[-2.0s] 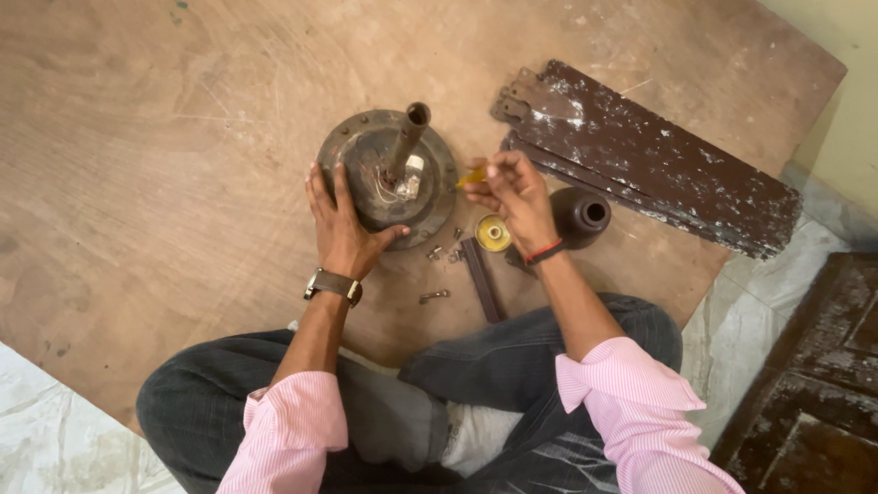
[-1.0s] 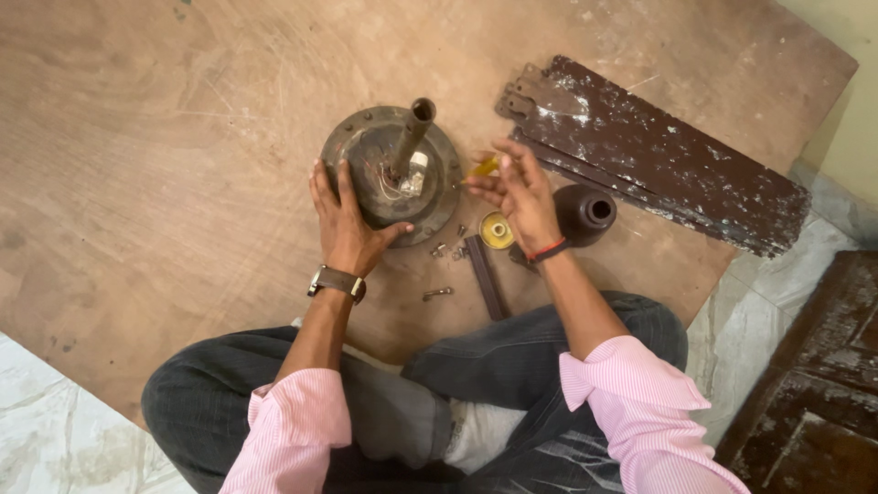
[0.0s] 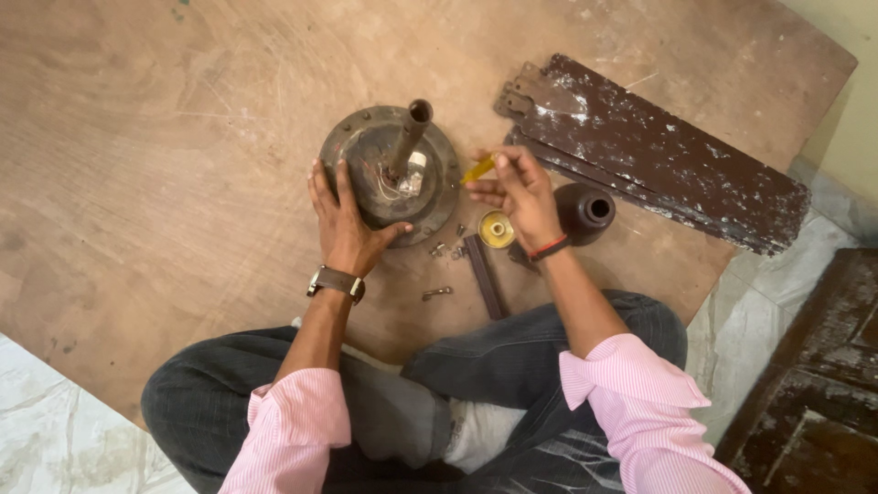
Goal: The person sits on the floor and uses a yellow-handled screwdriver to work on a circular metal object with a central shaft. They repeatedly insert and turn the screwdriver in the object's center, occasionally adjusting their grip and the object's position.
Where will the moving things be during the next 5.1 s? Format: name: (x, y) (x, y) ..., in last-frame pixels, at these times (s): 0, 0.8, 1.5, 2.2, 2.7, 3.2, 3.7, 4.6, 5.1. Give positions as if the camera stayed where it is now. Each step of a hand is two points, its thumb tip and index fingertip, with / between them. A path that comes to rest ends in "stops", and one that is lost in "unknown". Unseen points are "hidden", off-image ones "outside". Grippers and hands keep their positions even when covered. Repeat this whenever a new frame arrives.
yellow-handled screwdriver: (479, 169) (479, 173) (504, 156) (555, 157) (503, 164) (475, 176) (472, 178) (469, 174) (476, 171)
right hand: (502, 159)/(491, 154) (505, 160)/(492, 160) (529, 145)/(537, 143) (576, 143)/(576, 139) (522, 162)/(531, 145) (485, 174)/(498, 163) (484, 174)/(507, 172) (483, 176)/(480, 152) (496, 164)/(486, 157)

